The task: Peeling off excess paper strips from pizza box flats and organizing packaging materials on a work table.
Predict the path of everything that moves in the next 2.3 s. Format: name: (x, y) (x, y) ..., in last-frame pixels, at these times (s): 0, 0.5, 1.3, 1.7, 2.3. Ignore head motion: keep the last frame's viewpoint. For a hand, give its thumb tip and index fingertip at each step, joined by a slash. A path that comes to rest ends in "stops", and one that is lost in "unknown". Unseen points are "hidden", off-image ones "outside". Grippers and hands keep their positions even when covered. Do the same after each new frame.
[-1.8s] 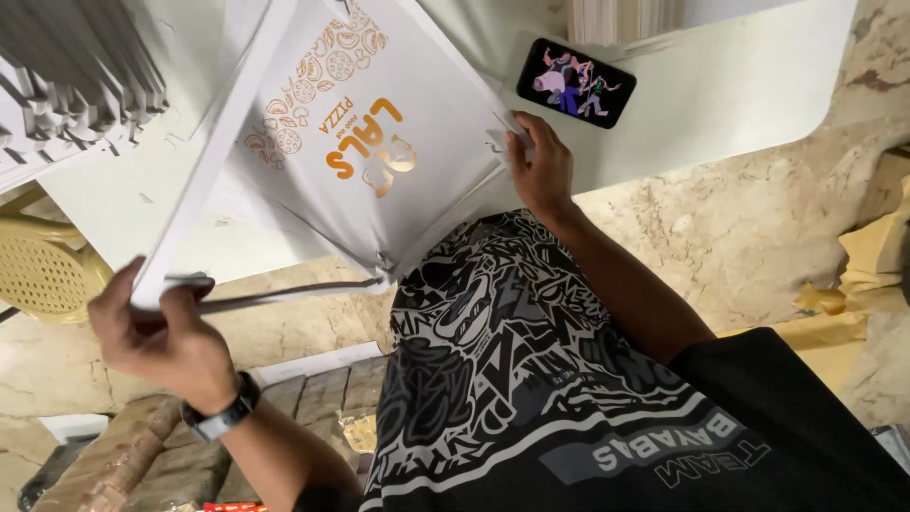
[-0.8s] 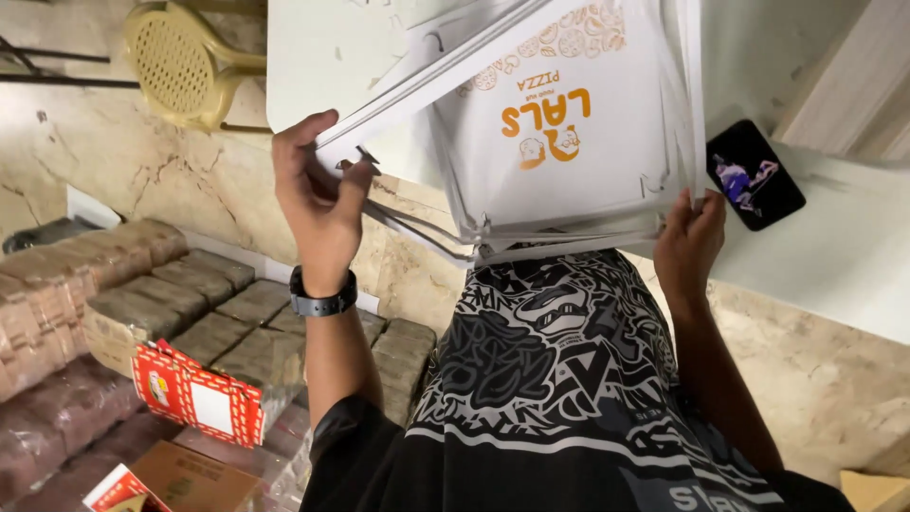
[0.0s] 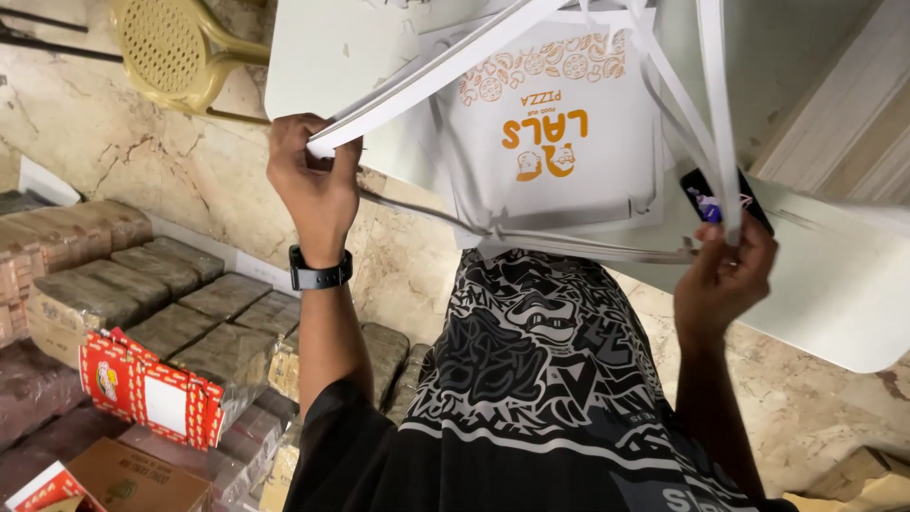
white paper trim border: (434, 74) (435, 81) (415, 98) (401, 72) (428, 99)
left hand: (345, 129)/(339, 139) (363, 148)/(325, 116) (304, 136)/(268, 158) (341, 108)/(334, 105) (321, 158)/(314, 189)
right hand: (724, 225)/(739, 216) (744, 228)/(765, 206) (771, 234)/(777, 234) (707, 233)/(727, 217) (659, 271)/(653, 267)

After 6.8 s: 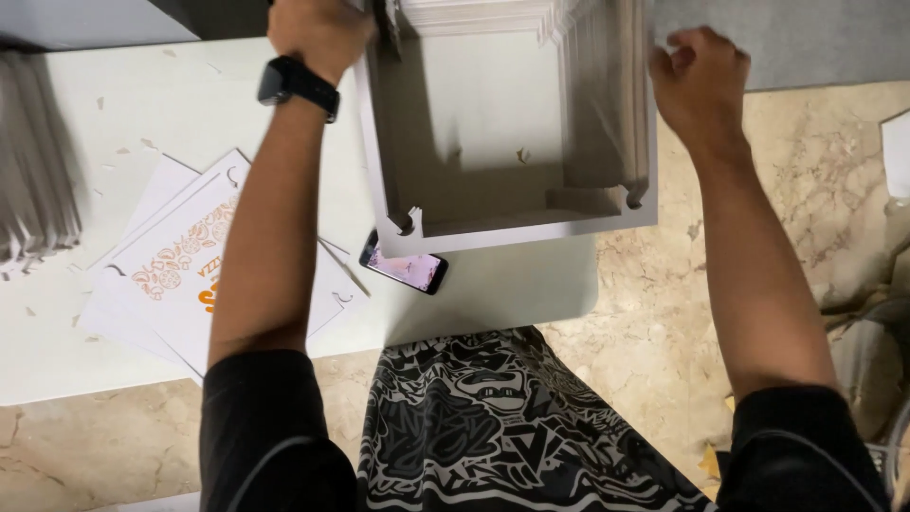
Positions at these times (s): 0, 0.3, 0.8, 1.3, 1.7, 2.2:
right hand: (650, 54)/(666, 48) (644, 32)/(655, 37) (626, 33)/(641, 35) (624, 39)/(638, 45) stops

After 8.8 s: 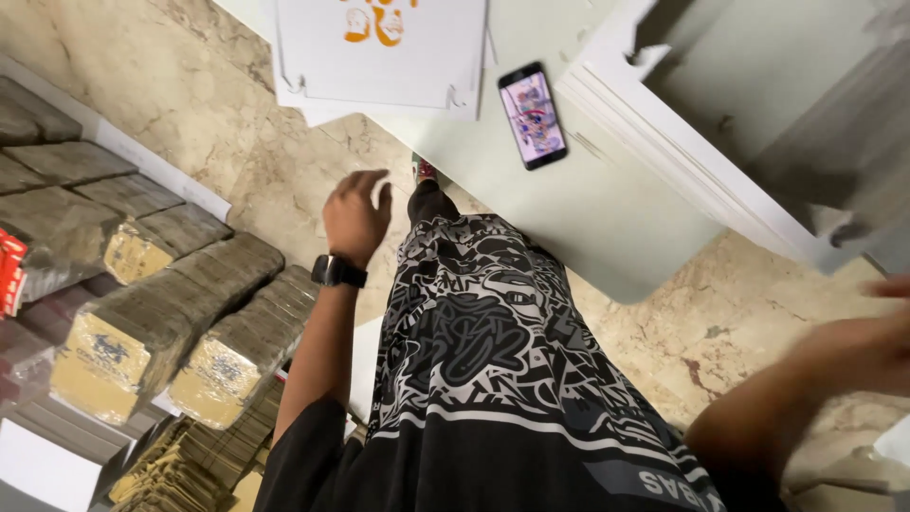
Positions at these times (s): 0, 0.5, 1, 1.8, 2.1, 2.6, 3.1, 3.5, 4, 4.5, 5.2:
printed Lals Pizza box flats: (378, 21) outside outside outside outside outside outside outside outside outside outside
left hand: (386, 181)/(391, 172) outside outside outside outside outside outside outside outside outside outside

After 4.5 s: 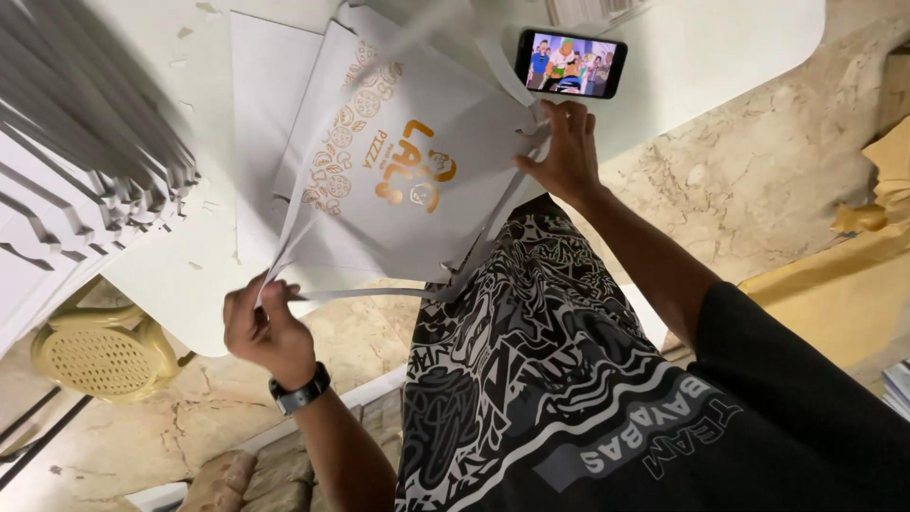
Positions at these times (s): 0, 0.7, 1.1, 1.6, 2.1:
white paper trim border: (306, 199) (329, 184) (305, 243) (292, 312) (298, 294)
left hand: (269, 284)/(267, 272) (282, 402)/(272, 384) outside/(263, 493) outside outside
right hand: (513, 158)/(543, 104) (570, 164)/(597, 119) (562, 160)/(600, 109) (548, 144)/(582, 116) (553, 152)/(586, 98)

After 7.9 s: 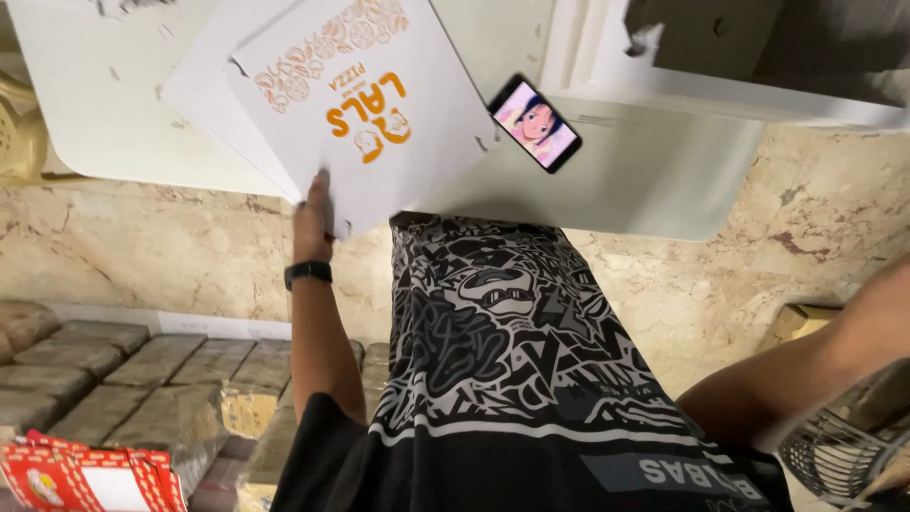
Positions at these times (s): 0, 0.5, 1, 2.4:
printed Lals Pizza box flats: (358, 97) (153, 116) (218, 45) outside
left hand: (332, 161)/(312, 188) (113, 236)/(134, 266) (249, 302)/(250, 275) outside

